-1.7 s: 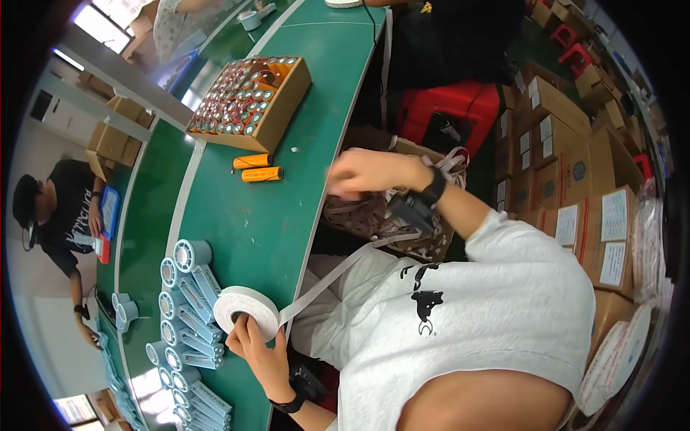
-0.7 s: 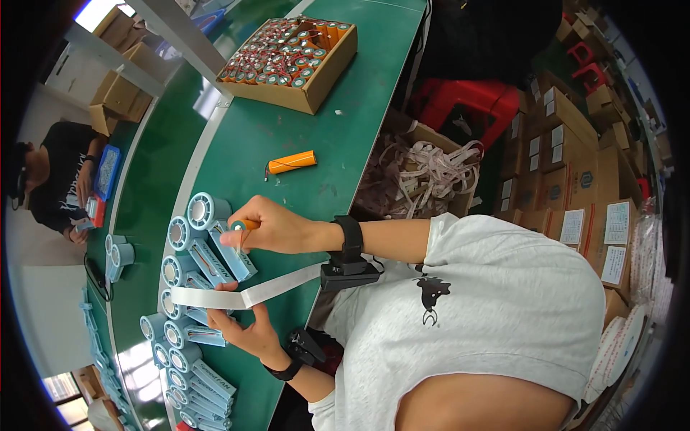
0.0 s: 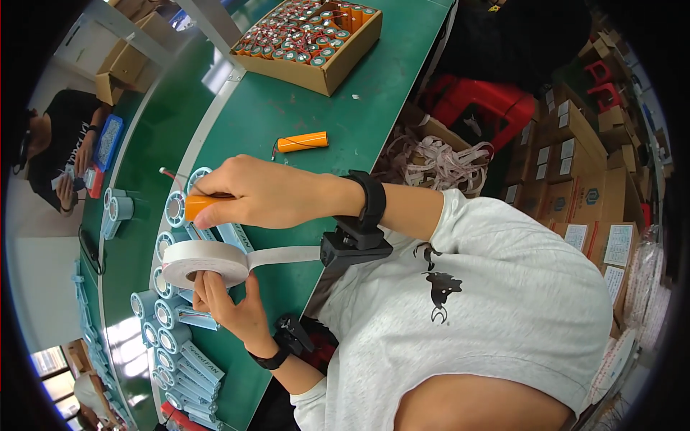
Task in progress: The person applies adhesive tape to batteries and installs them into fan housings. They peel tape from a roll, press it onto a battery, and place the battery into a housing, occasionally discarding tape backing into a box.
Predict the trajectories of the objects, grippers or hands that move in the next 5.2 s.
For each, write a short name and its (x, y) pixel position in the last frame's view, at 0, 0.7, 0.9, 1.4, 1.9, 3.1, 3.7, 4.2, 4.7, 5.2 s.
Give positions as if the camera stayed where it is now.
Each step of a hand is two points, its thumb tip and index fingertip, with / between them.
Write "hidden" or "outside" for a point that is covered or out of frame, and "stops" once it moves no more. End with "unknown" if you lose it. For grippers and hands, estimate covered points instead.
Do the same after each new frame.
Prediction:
white foam tape roll: (205, 264) (217, 248) (222, 239) (206, 175) (271, 112) stops
orange battery: (209, 207) (196, 178) (222, 171) (311, 18) (407, 71) (404, 189) (407, 187) (409, 180) (396, 207) (338, 171)
light blue fan housing: (119, 212) (119, 212) (119, 212) (119, 212) (135, 157) (294, 221) (312, 217) (342, 206) (339, 201) (326, 186)
light blue fan housing: (112, 199) (112, 199) (112, 199) (112, 199) (132, 146) hidden (254, 227) stops
left hand: (242, 271)/(211, 264) (259, 265)/(229, 249) (263, 255)/(233, 240) (253, 208)/(229, 185) (139, 146)/(133, 121) (280, 211)/(256, 161) (281, 245)/(305, 214) (300, 219)/(316, 197) (308, 213)/(316, 202) (274, 188)/(274, 179)
right hand: (200, 225)/(216, 215) (184, 190)/(189, 184) (195, 162)/(195, 155) (307, 1)/outside (411, 56)/(396, 39) (380, 202)/(373, 178) (363, 202)/(365, 175) (369, 189)/(374, 162) (364, 221)/(363, 203) (321, 173)/(314, 164)

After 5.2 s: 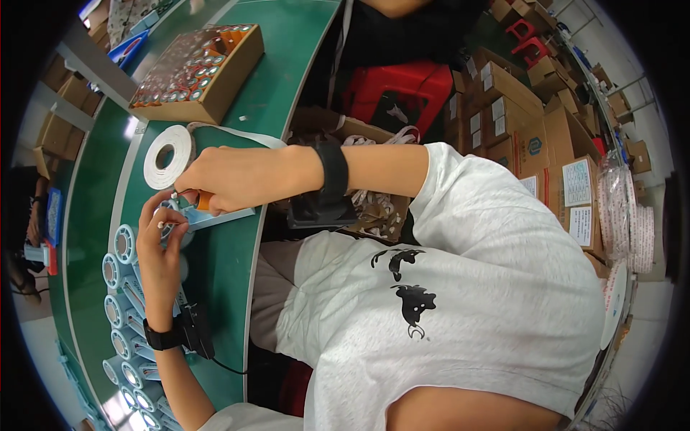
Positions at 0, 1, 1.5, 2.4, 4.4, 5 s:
white foam tape roll: (168, 157) (168, 157) (165, 158) (138, 254) (183, 351) (180, 347)
orange battery: (206, 201) (152, 187) (87, 156) (87, 156) hidden hidden
orange battery: (197, 176) (197, 176) (197, 176) (197, 176) (185, 310) (188, 280)
light blue fan housing: (205, 219) (139, 198) (81, 173) (81, 173) (81, 173) hidden
left hand: (180, 231)/(177, 223) (116, 235)/(103, 189) (71, 246)/(58, 215) (158, 269)/(124, 262) (214, 310)/(179, 321) (218, 308)/(171, 320)
right hand: (212, 206)/(203, 199) (205, 148)/(190, 139) (197, 155)/(189, 150) (176, 204)/(175, 179) (188, 346)/(196, 336) (191, 316)/(169, 305)

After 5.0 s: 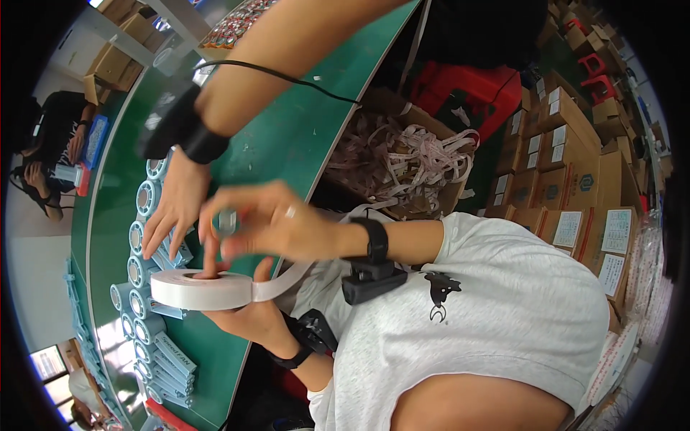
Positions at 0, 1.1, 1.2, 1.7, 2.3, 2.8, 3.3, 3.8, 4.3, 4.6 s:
white foam tape roll: (202, 289) (216, 257) (210, 259) (209, 232) (214, 179) (203, 179) stops
orange battery: (232, 221) (206, 194) (211, 187) (202, 158) (224, 137) (217, 204) (153, 252) (179, 252) (198, 252) (193, 256)
light blue fan housing: hidden (154, 277) (154, 277) (154, 277) (154, 277) (194, 257) (188, 257) (164, 270) (179, 268) (181, 265)
left hand: (251, 258)/(199, 260) (246, 288)/(231, 262) (237, 292)/(221, 264) (223, 278)/(216, 242) (231, 208)/(222, 195) (183, 257)/(169, 257) (195, 270)/(186, 256) (171, 263)/(174, 262) (165, 265)/(170, 257) (193, 276)/(165, 250)
right hand: (225, 258)/(204, 242) (186, 195)/(195, 190) (191, 171)/(200, 174) (181, 157)/(188, 155) (221, 146)/(217, 122) (242, 225)/(217, 198) (188, 252)/(175, 235) (196, 253)/(192, 254) (201, 250)/(197, 250) (207, 257)/(192, 253)

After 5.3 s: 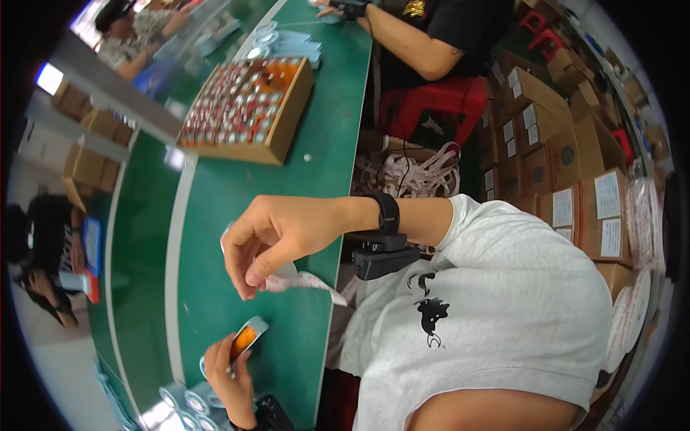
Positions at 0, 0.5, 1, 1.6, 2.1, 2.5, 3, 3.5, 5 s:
white foam tape roll: (270, 272) (270, 272) (270, 272) (270, 272) (270, 272) (259, 286) (257, 311) (258, 341) (209, 345)
orange battery: (244, 340) (203, 306) (153, 251) (153, 251) (153, 251) (153, 251) (153, 251) (153, 251) hidden
light blue fan housing: (235, 347) (132, 274) (146, 268) stops
bunch of orange batteries: hidden hidden (229, 125) (183, 162) (226, 196) (222, 191) stops
orange battery: hidden hidden hidden hidden (244, 200) (249, 198) (263, 186) (366, 210) (212, 332)
left hand: (243, 354)/(234, 340) (135, 297)/(117, 271) (169, 369)/(136, 353) (190, 372)/(171, 360) (235, 344)/(210, 324) (282, 312)/(259, 291) (274, 317)/(252, 310) (289, 366)/(256, 356) (250, 339)/(222, 341)
right hand: (262, 295)/(251, 291) (233, 141)/(229, 115) (219, 132)/(227, 126) (113, 140)/(128, 123) (191, 155)/(189, 146) (236, 196)/(256, 189) (269, 205)/(260, 187) (364, 225)/(343, 209) (211, 346)/(203, 330)

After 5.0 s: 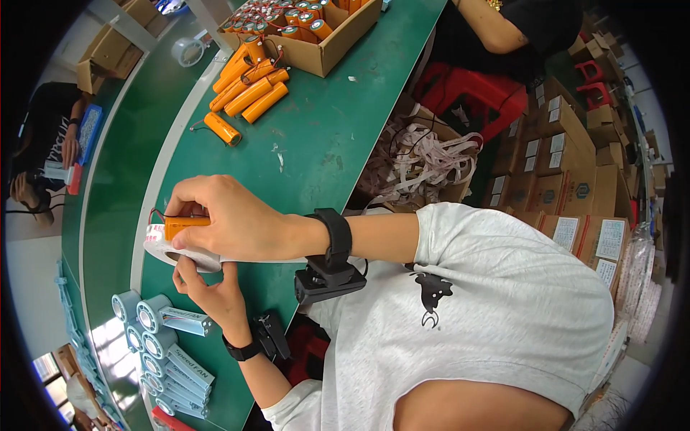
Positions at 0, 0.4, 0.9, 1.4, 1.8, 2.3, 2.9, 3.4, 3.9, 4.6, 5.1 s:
white foam tape roll: (178, 248) (178, 252) (193, 241) (202, 241) (204, 226) (216, 234) (192, 227) stops
orange battery: (187, 227) (175, 220) (181, 187) (173, 190) (205, 169) (216, 145) (266, 175) (316, 245) (239, 366) (231, 314) (214, 292)
light blue fan housing: (170, 317) (170, 317) (170, 317) (170, 317) (170, 317) (170, 317) (175, 319) (235, 293) (235, 307) (225, 327) (198, 305)
left hand: (224, 255)/(193, 249) (219, 251)/(190, 246) (231, 246)/(204, 239) (224, 248)/(211, 238) (242, 234)/(216, 226) (259, 249)/(232, 238) (151, 323)/(131, 283) (222, 306)/(205, 279) (233, 297)/(224, 289) (202, 294)/(197, 285) (193, 320)/(164, 295)
right hand: (181, 244)/(177, 222) (174, 229)/(170, 210) (173, 191)/(175, 188) (161, 203)/(159, 202) (177, 165)/(175, 165) (201, 127)/(197, 122) (232, 193)/(226, 157) (267, 243)/(253, 224) (232, 289)/(220, 284) (249, 267)/(243, 267) (221, 275)/(208, 269)

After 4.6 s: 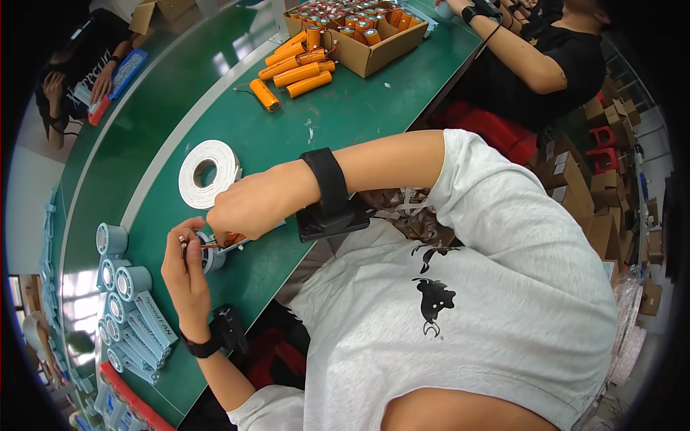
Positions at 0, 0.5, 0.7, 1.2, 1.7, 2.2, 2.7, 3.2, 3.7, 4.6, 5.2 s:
white foam tape roll: (209, 173) (209, 173) (209, 173) (216, 166) (215, 161) (235, 154) (277, 124) (192, 244) (235, 232) stops
orange battery: (233, 237) (231, 195) (137, 132) (209, 69) (209, 69) (209, 69) (209, 69) (209, 69) (209, 69) (209, 69) hidden
light blue fan housing: (221, 250) (219, 185) (125, 140) (287, 13) stops
orange battery: (264, 95) (264, 95) (265, 96) (267, 108) (289, 173) (248, 117) (261, 95) (269, 70) (252, 127) (300, 133) (309, 154)
light blue fan housing: hidden hidden hidden hidden (149, 140) (149, 140) (149, 140) (149, 140) (149, 140) (265, 171) (321, 147)
light blue fan housing: hidden hidden hidden hidden (153, 114) (153, 114) (153, 114) (153, 114) (153, 114) (186, 154) (209, 152)
left hand: (196, 240)/(193, 231) (177, 267)/(156, 230) (106, 182)/(94, 151) (222, 215)/(198, 165) (224, 211)/(197, 185) (224, 207)/(199, 187) (260, 173)/(229, 162) (181, 286)/(169, 279) (125, 158)/(114, 118) (234, 178)/(205, 141) (251, 193)/(264, 165)
right hand: (250, 230)/(243, 229) (225, 216)/(214, 209) (255, 93)/(262, 90) (255, 101)/(251, 115) (269, 211)/(292, 200) (231, 137)/(237, 135) (251, 80)/(242, 84) (261, 51)/(251, 55) (245, 143)/(243, 129) (297, 152)/(280, 121) (303, 162)/(292, 137)

